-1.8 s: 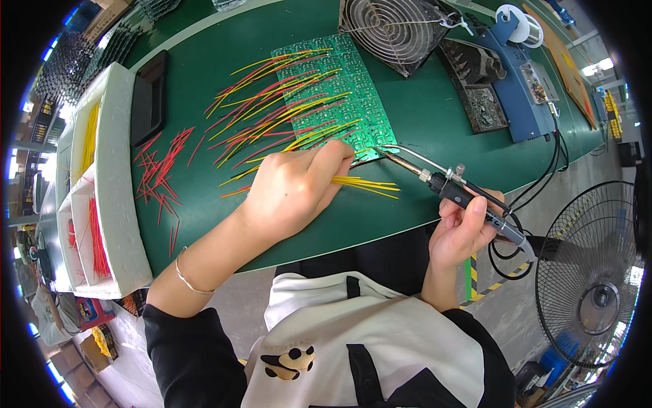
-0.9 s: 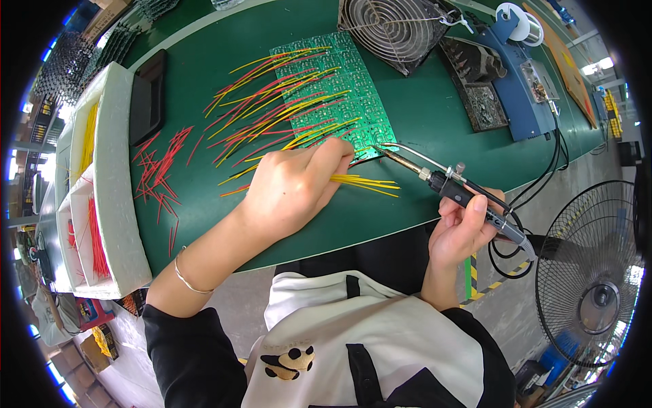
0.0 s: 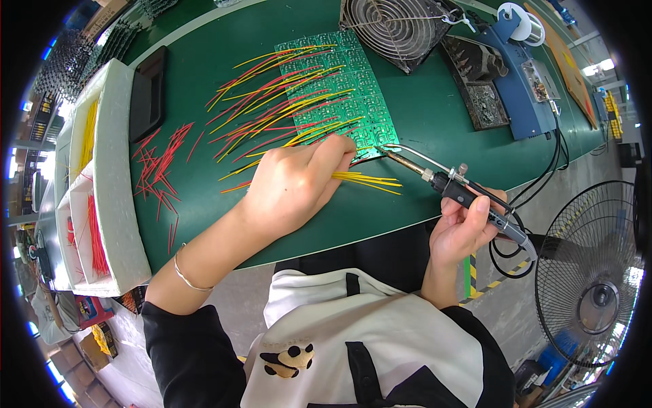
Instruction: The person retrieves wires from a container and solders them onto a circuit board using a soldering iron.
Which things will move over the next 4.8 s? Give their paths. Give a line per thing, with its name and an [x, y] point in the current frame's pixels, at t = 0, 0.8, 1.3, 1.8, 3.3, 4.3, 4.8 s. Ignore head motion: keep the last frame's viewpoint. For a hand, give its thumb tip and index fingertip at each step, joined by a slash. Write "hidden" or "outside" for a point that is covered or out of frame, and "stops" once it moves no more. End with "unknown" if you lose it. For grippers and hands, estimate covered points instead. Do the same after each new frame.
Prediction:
soldering iron with solder feed tube: [457, 192] [461, 193] [459, 193] [459, 192] [463, 178] [471, 171] [475, 178]
green circuit board panel: [336, 95] [336, 95] [336, 95] [336, 95] [335, 104] [345, 128] [345, 128]
bunch of yellow wires: [352, 177] hidden hidden hidden [315, 98] hidden hidden
bunch of red wires: hidden hidden hidden hidden hidden [100, 201] [70, 202]
right hand: [486, 197]/[471, 195] [490, 198]/[474, 194] [488, 198]/[472, 195] [487, 198]/[472, 193] [494, 186]/[478, 179] [500, 179]/[477, 171] [500, 184]/[479, 177]

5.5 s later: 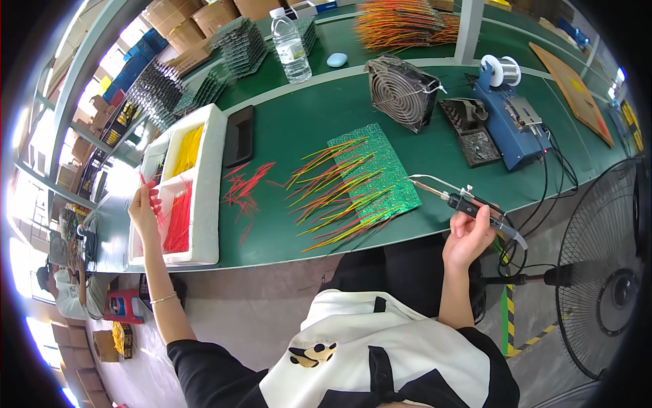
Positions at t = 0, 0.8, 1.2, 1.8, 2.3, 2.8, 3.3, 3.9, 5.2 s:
soldering iron with solder feed tube: [464, 205] [469, 195] [469, 184] [444, 175] [444, 176] [444, 180] [440, 181] hidden [442, 183]
green circuit board panel: [374, 173] [374, 173] [390, 203] [389, 202] stops
bunch of red wires: [146, 188] [337, 117] [364, 153] [359, 174] [359, 177] stops
left hand: [144, 186]/[153, 184] [333, 124]/[331, 123] [361, 158]/[358, 154] [355, 174]/[362, 164] stops
right hand: [487, 208]/[474, 202] [491, 195]/[476, 193] [490, 186]/[473, 182] [458, 170]/[452, 179] [456, 181]/[457, 174] [459, 179]/[457, 183] [452, 182]/[453, 181] unknown

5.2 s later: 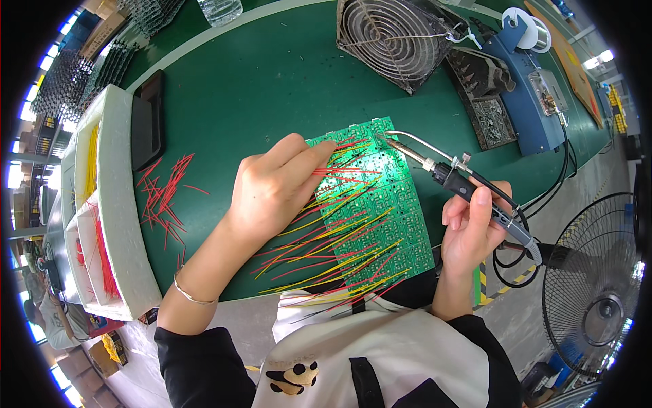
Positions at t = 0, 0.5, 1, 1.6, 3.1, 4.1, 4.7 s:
soldering iron with solder feed tube: [455, 182] [464, 176] [476, 175] [478, 188] [464, 205] [471, 206] [465, 203]
bunch of red wires: [328, 171] [268, 141] [354, 193] [354, 203] [358, 198] [357, 192] [358, 188]
left hand: [317, 162]/[327, 148] [248, 145]/[260, 129] [332, 189]/[350, 172] [334, 197]/[351, 179] [333, 195]/[352, 173] [333, 191]/[349, 173] [333, 189]/[349, 176]
right hand: [483, 189]/[473, 184] [493, 189]/[478, 179] [480, 190]/[490, 170] [491, 206]/[489, 184] [490, 212]/[482, 203] [499, 210]/[487, 206] [494, 209]/[484, 201]

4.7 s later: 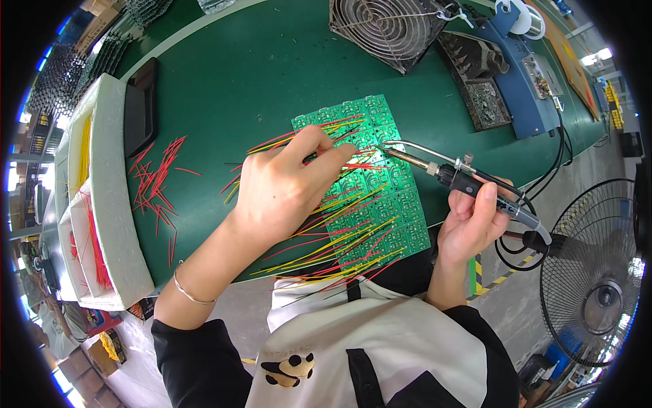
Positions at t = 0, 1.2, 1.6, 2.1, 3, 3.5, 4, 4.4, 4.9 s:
soldering iron with solder feed tube: [461, 182] [464, 181] [480, 184] [471, 182] [463, 180] [462, 181] [466, 182] [470, 183] [479, 184]
bunch of red wires: [351, 166] hidden [350, 164] [344, 170] [349, 174] [349, 173] [349, 171] [344, 171] [197, 182]
right hand: [490, 186]/[480, 180] [492, 185]/[482, 177] [510, 191]/[491, 176] [500, 185]/[484, 173] [489, 184]/[479, 180] [489, 186]/[480, 181] [491, 187]/[483, 181] [499, 189]/[483, 179] [506, 190]/[493, 181]

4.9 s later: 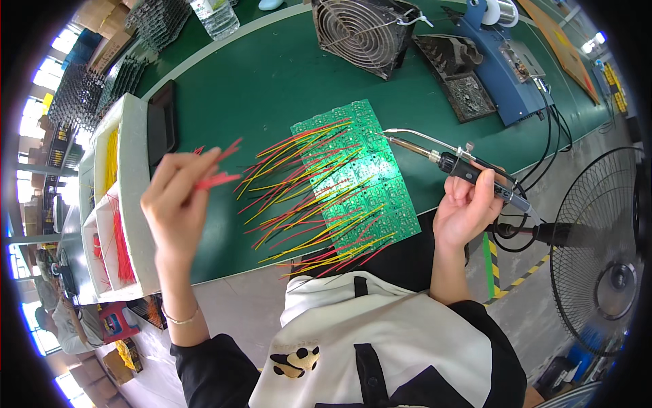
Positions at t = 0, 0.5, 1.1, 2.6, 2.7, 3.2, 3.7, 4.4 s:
soldering iron with solder feed tube: [463, 169] [480, 175] [471, 177] [451, 182] [450, 183] [464, 183] [459, 179] [465, 177]
green circuit board panel: [358, 175] [351, 165] [347, 160] [347, 160] [347, 160] [347, 160] [347, 160] [340, 138]
bunch of red wires: [211, 181] [348, 203] [337, 195] [341, 202] [340, 203] [341, 200] [338, 201] [351, 203]
left hand: [210, 178]/[219, 152] [332, 183]/[347, 169] [325, 179]/[336, 161] [320, 177]/[333, 162] [320, 178]/[334, 163] [321, 177]/[335, 162] [318, 176]/[333, 160] [332, 186]/[347, 167]
right hand: [490, 172]/[475, 165] [507, 181]/[488, 170] [494, 181]/[480, 176] [474, 184]/[468, 181] [473, 183]/[468, 182] [490, 184]/[476, 180] [488, 179]/[473, 177] [492, 180]/[477, 172]

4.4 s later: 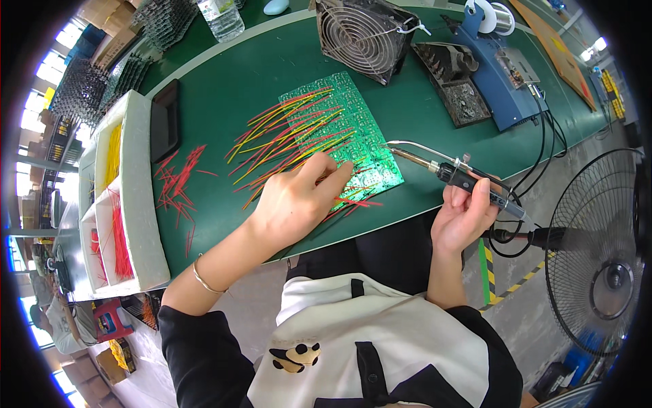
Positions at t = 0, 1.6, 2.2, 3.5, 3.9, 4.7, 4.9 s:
soldering iron with solder feed tube: [461, 178] [448, 188] [448, 187] [449, 183] [447, 183] [458, 180] [457, 180]
green circuit board panel: [341, 140] [339, 140] [339, 140] [339, 140] [341, 138] [334, 123] [334, 123]
bunch of red wires: [350, 202] [347, 197] [345, 194] [336, 202] [354, 229] [327, 176] [324, 177]
left hand: [332, 186]/[347, 168] [312, 187]/[336, 162] [310, 189]/[335, 164] [305, 173]/[326, 148] [349, 209]/[348, 185] [324, 176]/[312, 168] [318, 172]/[311, 163]
right hand: [486, 181]/[472, 174] [475, 189]/[463, 186] [470, 189]/[463, 187] [475, 185]/[466, 182] [472, 184]/[463, 180] [482, 185]/[471, 181] [481, 185]/[471, 180]

